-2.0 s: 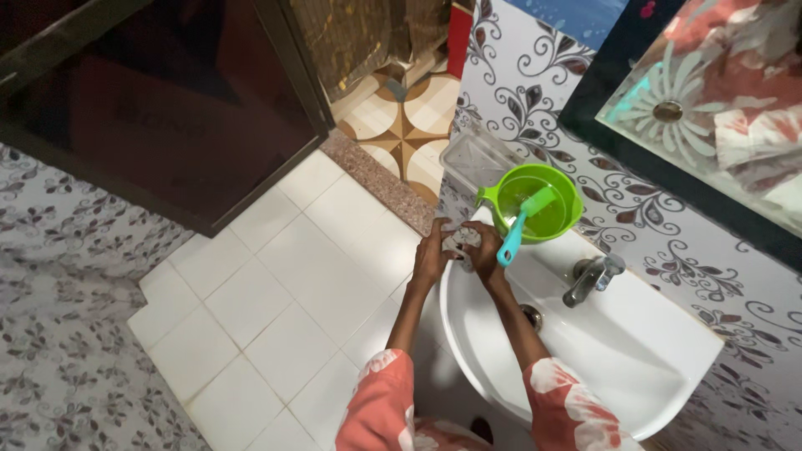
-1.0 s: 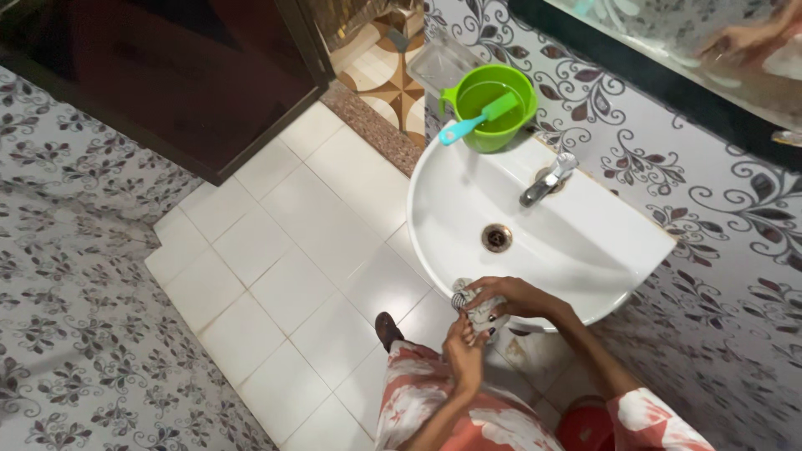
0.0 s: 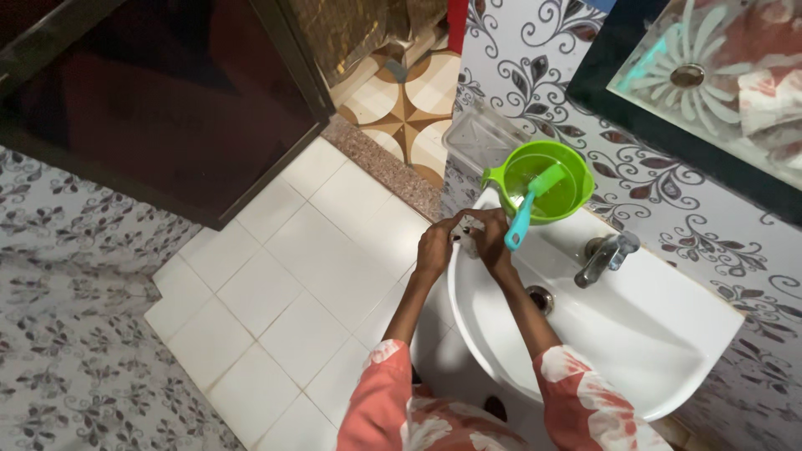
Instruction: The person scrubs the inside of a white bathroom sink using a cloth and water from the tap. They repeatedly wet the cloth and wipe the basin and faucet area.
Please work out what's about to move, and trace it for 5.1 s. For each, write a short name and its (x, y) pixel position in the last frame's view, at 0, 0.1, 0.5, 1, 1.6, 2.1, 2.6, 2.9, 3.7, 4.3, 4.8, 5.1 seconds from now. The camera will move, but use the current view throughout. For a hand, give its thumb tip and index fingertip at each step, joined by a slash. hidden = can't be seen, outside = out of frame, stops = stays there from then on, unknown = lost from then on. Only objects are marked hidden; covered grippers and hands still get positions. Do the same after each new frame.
grey and white patterned cloth: (466, 232) (469, 227) (457, 257) (501, 384) (465, 342) (467, 221) (452, 249) (454, 324) (466, 333) (471, 212) (453, 245) (439, 298)
left hand: (448, 235)/(460, 211) (450, 230)/(461, 207) (441, 266)/(445, 246) (505, 404)/(477, 372) (460, 357)/(453, 316) (462, 232)/(470, 199) (446, 256)/(448, 229) (449, 341)/(438, 311) (454, 356)/(451, 320) (466, 215)/(474, 192) (442, 254)/(445, 230) (433, 309)/(432, 281)
right hand: (472, 231)/(468, 212) (474, 226)/(470, 207) (463, 262)/(451, 240) (521, 404)/(489, 381) (471, 347)/(456, 324) (473, 220)/(471, 207) (459, 251)/(455, 234) (460, 333)/(448, 316) (478, 335)/(457, 323) (479, 212)/(474, 201) (459, 246)/(459, 234) (446, 301)/(435, 287)

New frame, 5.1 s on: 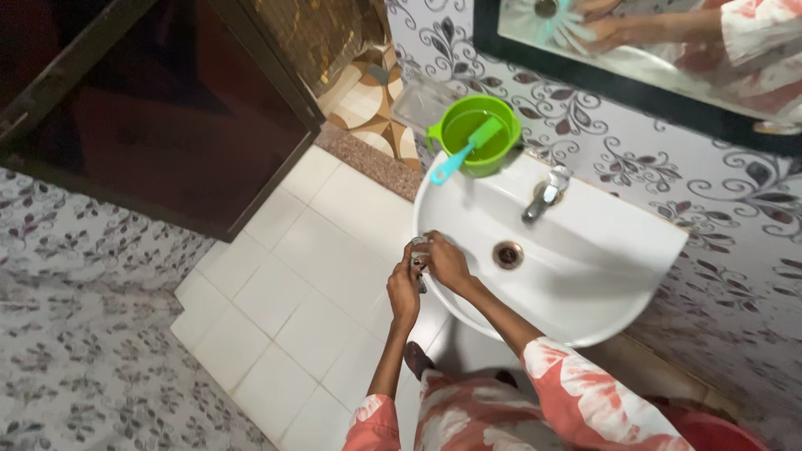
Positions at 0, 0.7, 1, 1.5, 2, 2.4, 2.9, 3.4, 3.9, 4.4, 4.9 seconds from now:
grey and white patterned cloth: (419, 258) (555, 340) (622, 317) (647, 323) (601, 366) (625, 350) (698, 266) (691, 275) (699, 259) (699, 263) (693, 260)
left hand: (414, 268)/(409, 243) (577, 369)/(548, 332) (644, 347)/(611, 309) (634, 360)/(635, 317) (559, 371)/(593, 342) (590, 349)/(612, 331) (672, 275)/(684, 260) (667, 270)/(682, 259) (681, 259)/(688, 250) (684, 256)/(686, 252) (673, 256)/(679, 251)
right hand: (426, 260)/(415, 249) (576, 357)/(556, 347) (640, 333)/(616, 325) (652, 358)/(637, 335) (590, 388)/(610, 367) (621, 366)/(640, 344) (702, 280)/(711, 248) (686, 285)/(694, 264) (702, 276)/(711, 253) (697, 275)/(702, 253) (698, 274)/(700, 253)

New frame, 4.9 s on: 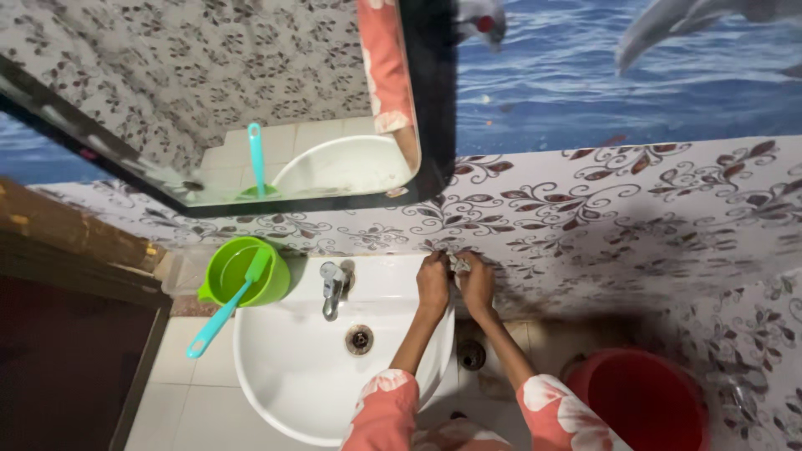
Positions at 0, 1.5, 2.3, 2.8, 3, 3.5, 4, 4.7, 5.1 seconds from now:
grey and white patterned cloth: (457, 263) (408, 247) (435, 254) (390, 271) (425, 275) (450, 306) (402, 387) (265, 378) (247, 317)
left hand: (443, 267)/(446, 261) (393, 259)/(393, 255) (425, 263)/(427, 253) (382, 286)/(384, 273) (415, 297)/(418, 282) (441, 325)/(440, 309) (394, 421)/(392, 403) (251, 404)/(262, 382) (232, 324)/(246, 311)
right hand: (466, 272)/(459, 255) (401, 258)/(404, 241) (431, 260)/(429, 254) (396, 279)/(388, 265) (431, 286)/(423, 273) (453, 318)/(446, 304) (404, 421)/(397, 397) (269, 405)/(272, 379) (261, 320)/(259, 305)

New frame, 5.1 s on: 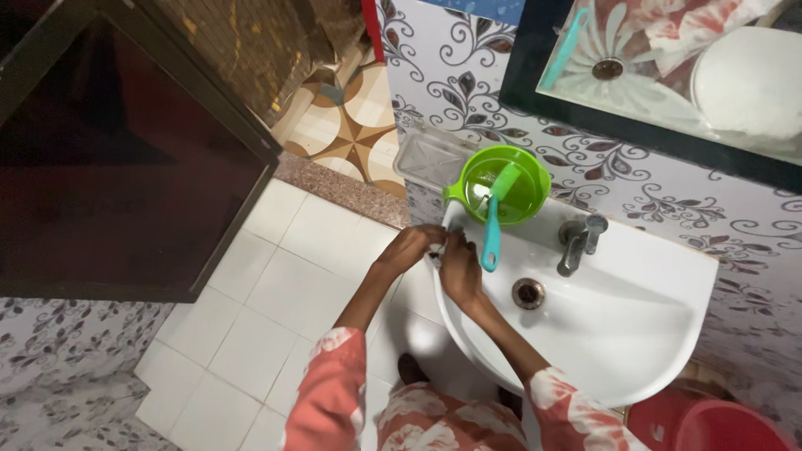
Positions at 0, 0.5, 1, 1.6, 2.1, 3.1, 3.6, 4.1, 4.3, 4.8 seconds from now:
grey and white patterned cloth: (437, 248) (452, 286) (542, 385) (457, 263) (470, 268) (451, 302) (465, 216) (504, 319) (580, 375) (479, 345)
left hand: (423, 251)/(444, 243) (439, 289)/(449, 284) (534, 409)/(534, 396) (444, 277)/(450, 266) (475, 285)/(475, 280) (443, 312)/(446, 309) (455, 232)/(452, 220) (518, 338)/(518, 335) (559, 377)/(554, 369) (461, 346)/(471, 341)
right hand: (446, 257)/(452, 240) (457, 302)/(461, 280) (555, 396)/(536, 378) (461, 277)/(459, 256) (472, 281)/(468, 274) (466, 316)/(455, 291) (466, 235)/(460, 215) (514, 338)/(508, 327) (578, 369)/(571, 362) (481, 348)/(473, 325)

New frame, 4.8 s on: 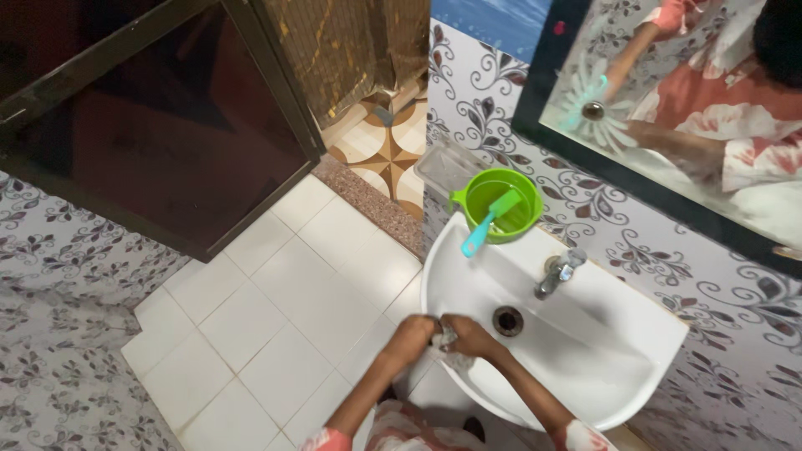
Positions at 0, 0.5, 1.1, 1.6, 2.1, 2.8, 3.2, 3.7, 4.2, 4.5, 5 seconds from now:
grey and white patterned cloth: (446, 343) (459, 272) (508, 344) (553, 378) (460, 345) (531, 396) (434, 302) (427, 259) (465, 368) (483, 387) (427, 279)
left hand: (430, 337)/(440, 336) (466, 257)/(468, 256) (506, 363)/(505, 356) (545, 374)/(546, 371) (452, 321)/(453, 315) (504, 390)/(506, 391) (409, 307)/(431, 299) (406, 264)/(425, 252) (444, 400)/(454, 386) (461, 418)/(472, 398) (410, 285)/(421, 270)
right hand: (448, 349)/(446, 327) (451, 258)/(459, 248) (500, 365)/(496, 346) (562, 382)/(554, 372) (449, 330)/(454, 324) (536, 396)/(521, 383) (442, 318)/(440, 297) (437, 269)/(429, 246) (485, 389)/(456, 371) (500, 399)/(470, 382) (439, 284)/(427, 266)

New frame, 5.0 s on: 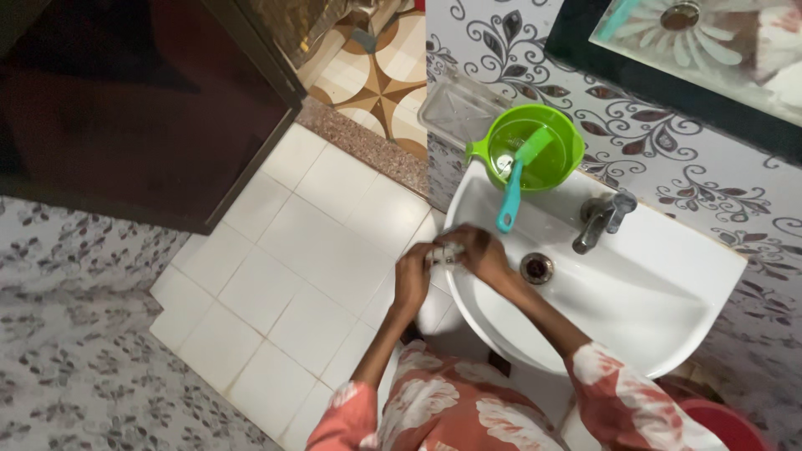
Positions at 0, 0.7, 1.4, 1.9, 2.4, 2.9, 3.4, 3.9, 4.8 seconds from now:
grey and white patterned cloth: (445, 253) (453, 253) (493, 350) (446, 212) (442, 224) (478, 343) (457, 289) (444, 203) (487, 359)
left hand: (426, 262)/(437, 244) (433, 269)/(443, 250) (470, 369)/(479, 353) (425, 223)/(437, 207) (424, 231)/(433, 222) (460, 366)/(465, 353) (444, 301)/(444, 292) (432, 206)/(436, 195) (481, 375)/(476, 361)
right hand: (459, 256)/(443, 238) (465, 261)/(453, 243) (511, 358)/(484, 348) (451, 219)/(447, 204) (451, 228)/(445, 214) (496, 356)/(474, 345) (473, 297)/(454, 284) (452, 206)/(450, 195) (509, 376)/(487, 365)

